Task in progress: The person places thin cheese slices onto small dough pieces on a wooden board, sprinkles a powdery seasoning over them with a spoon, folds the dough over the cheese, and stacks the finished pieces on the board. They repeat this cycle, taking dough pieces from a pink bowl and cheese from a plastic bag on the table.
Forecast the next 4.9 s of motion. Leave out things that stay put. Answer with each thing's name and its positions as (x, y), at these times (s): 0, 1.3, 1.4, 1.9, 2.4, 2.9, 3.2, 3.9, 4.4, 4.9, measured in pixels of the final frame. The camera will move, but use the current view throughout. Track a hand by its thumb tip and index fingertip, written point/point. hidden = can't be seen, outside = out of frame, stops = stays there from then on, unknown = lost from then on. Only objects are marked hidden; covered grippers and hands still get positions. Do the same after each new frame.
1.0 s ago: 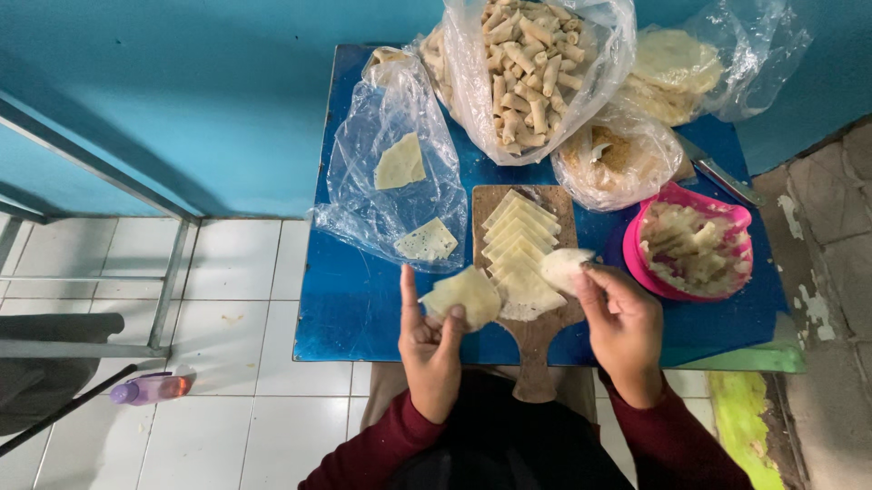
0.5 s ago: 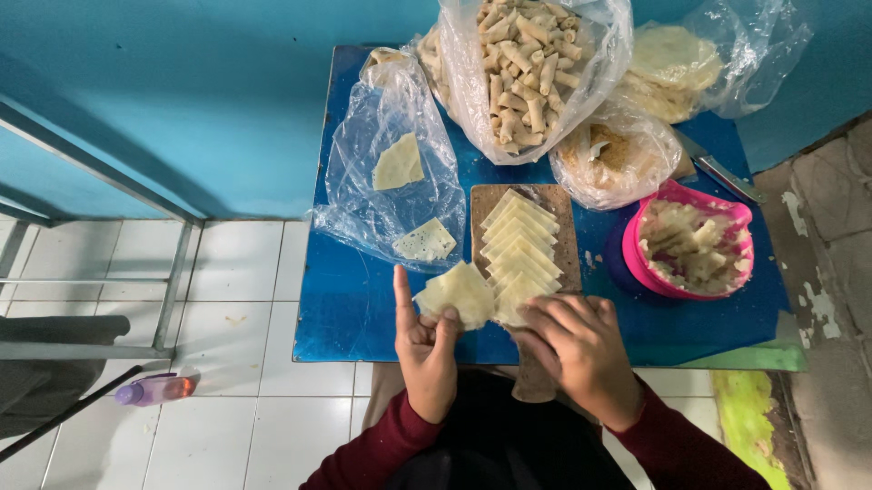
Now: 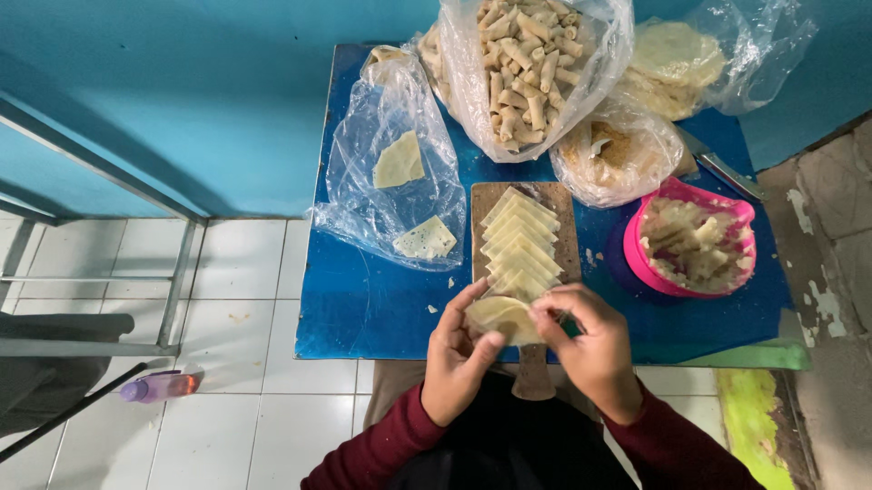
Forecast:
pale thin wrapper slice: (504, 318) (520, 325) (520, 319) (535, 312) stops
small stack of pale wrapper slices: (490, 323) (444, 241) (442, 228) (412, 223) stops
pink bowl of filling: (691, 242) (691, 242) (691, 242) (691, 242) (693, 235) (705, 234) stops
left hand: (500, 335)/(480, 281) (435, 244)/(426, 217) (427, 218)/(421, 197) (410, 218)/(404, 179) (515, 285)/(516, 253) (505, 285)/(502, 257) (502, 285)/(498, 258) stops
right hand: (533, 314)/(540, 302) (530, 307)/(530, 292) (529, 299)/(531, 278) (611, 280)/(635, 247) (683, 302)/(701, 275) (737, 291)/(733, 280) (723, 300)/(714, 279) (718, 304)/(721, 278) (703, 304)/(707, 268) (701, 299)/(708, 278)

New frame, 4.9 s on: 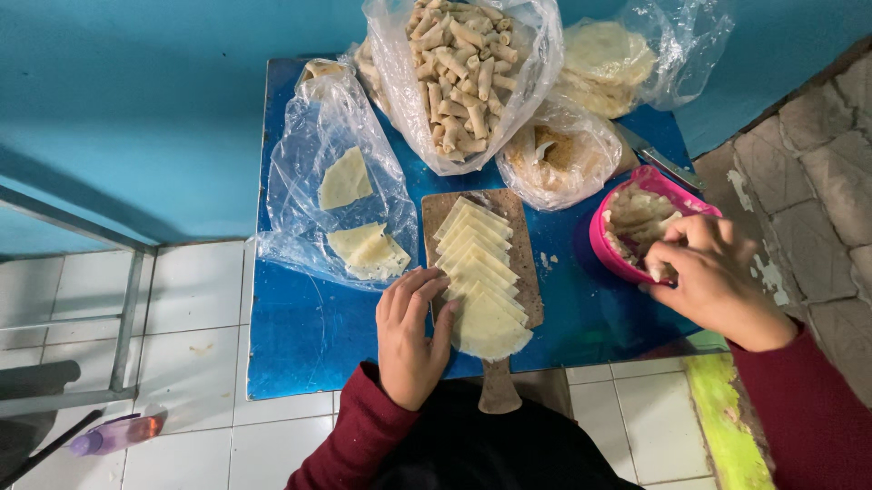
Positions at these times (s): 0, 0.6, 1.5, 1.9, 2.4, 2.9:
left hand: (450, 305)/(443, 278) (468, 320)/(458, 267) (464, 320)/(451, 264) (469, 310)/(448, 260) (458, 291)/(441, 242) (458, 292)/(441, 242)
right hand: (652, 293)/(657, 273) (521, 316)/(483, 299) (521, 267)/(466, 253) (517, 247)/(475, 229) (517, 255)/(474, 234) (516, 241)/(457, 241)

